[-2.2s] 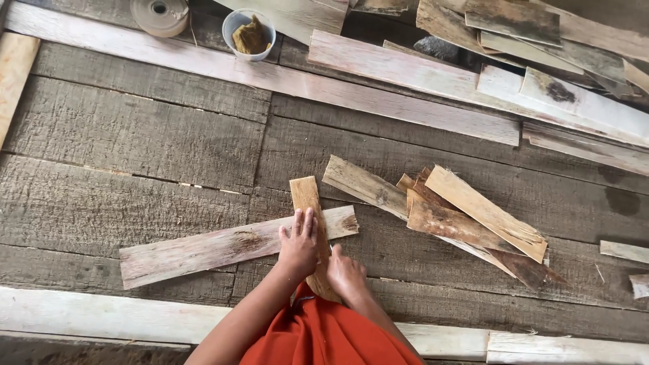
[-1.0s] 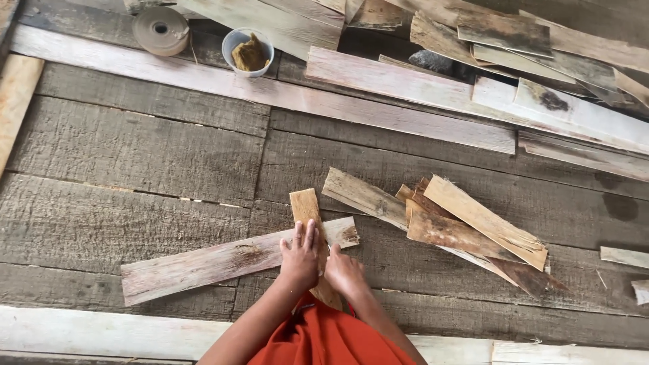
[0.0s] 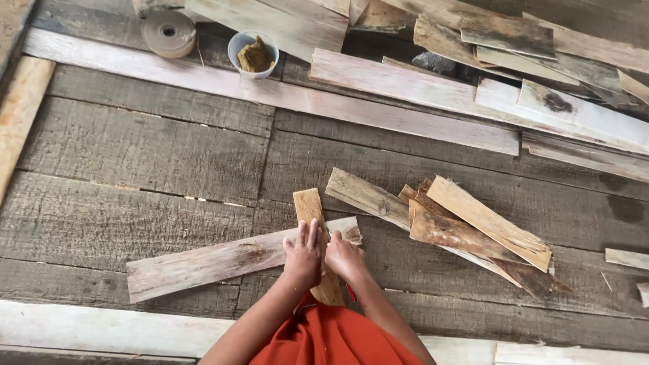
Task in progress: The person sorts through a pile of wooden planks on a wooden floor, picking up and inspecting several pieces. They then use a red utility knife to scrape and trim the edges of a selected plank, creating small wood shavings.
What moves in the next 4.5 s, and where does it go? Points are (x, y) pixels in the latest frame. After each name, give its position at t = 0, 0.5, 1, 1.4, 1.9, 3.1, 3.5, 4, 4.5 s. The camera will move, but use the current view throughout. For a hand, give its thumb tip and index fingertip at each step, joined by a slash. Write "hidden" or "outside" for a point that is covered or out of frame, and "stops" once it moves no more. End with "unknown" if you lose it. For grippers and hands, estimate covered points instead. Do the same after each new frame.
long pale plank with a dark knot: (244, 258) (243, 264) (244, 259) (245, 258) (243, 258) (244, 258) (242, 256) (244, 256) (237, 275)
short orange-brown wooden slat: (318, 249) (318, 255) (319, 250) (320, 249) (317, 249) (318, 248) (317, 251) (315, 252) (369, 237)
red utility knife: (342, 270) (344, 285) (340, 263) (339, 262) (345, 280) (342, 269) (345, 287) (376, 271) hidden
left hand: (321, 277)/(319, 233) (322, 275)/(321, 232) (323, 276)/(321, 233) (322, 276)/(320, 233) (321, 276)/(318, 233) (322, 275)/(318, 232) (322, 273)/(319, 230) (299, 260)/(298, 219) (295, 254)/(296, 233)
right hand: (329, 246)/(334, 244) (339, 266)/(342, 265) (328, 239)/(333, 238) (328, 240)/(332, 238) (332, 256)/(336, 251) (329, 243)/(334, 241) (337, 269)/(342, 266) (307, 279)/(320, 248) (360, 250)/(369, 230)

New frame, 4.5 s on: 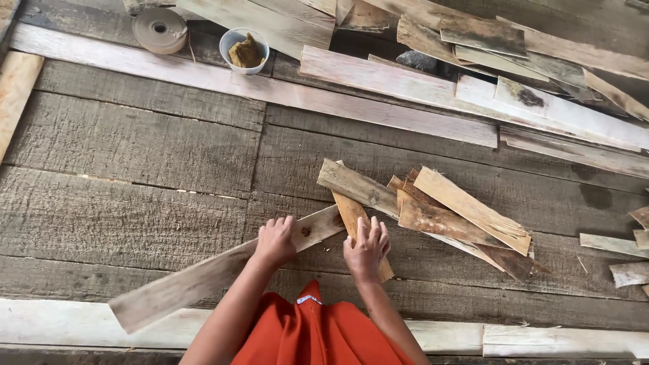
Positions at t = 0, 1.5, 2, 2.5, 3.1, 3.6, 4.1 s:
long pale plank with a dark knot: (231, 269) (240, 242) (227, 250) (237, 268) stops
red utility knife: hidden hidden hidden hidden (362, 273) (337, 255) (330, 247)
left hand: (289, 246)/(289, 226) (322, 224)/(305, 225) (311, 229)/(296, 230) (313, 231)/(301, 228) (313, 253)/(306, 220) stops
right hand: (352, 240)/(360, 220) (330, 237)/(341, 228) (318, 232)/(335, 220) (358, 253)/(364, 244) (360, 255)/(362, 251) (334, 251)/(337, 248) (323, 242)/(325, 236)

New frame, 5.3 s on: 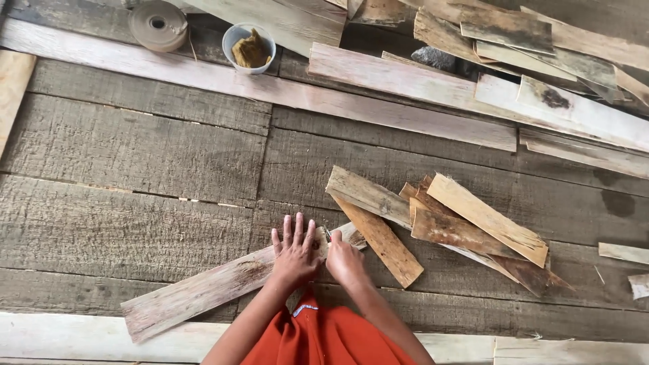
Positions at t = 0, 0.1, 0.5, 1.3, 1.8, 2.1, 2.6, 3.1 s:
long pale plank with a dark knot: (244, 277) (244, 277) (242, 276) (242, 277) (244, 277) (244, 278) (243, 277) (230, 278)
red utility knife: (338, 258) (337, 257) (339, 265) (342, 270) (337, 261) (339, 267) (337, 263) (351, 257)
left hand: (319, 262)/(311, 223) (319, 262)/(311, 223) (320, 261)/(311, 223) (318, 258)/(310, 221) (317, 261)/(310, 222) (318, 261)/(310, 222) (317, 260)/(310, 221) (318, 257)/(324, 246)
right hand: (333, 250)/(334, 243) (332, 249)/(331, 244) (339, 261)/(337, 258) (341, 260)/(342, 249) (333, 257)/(332, 251) (337, 266)/(337, 260) (333, 258)/(333, 255) (335, 252)/(341, 238)

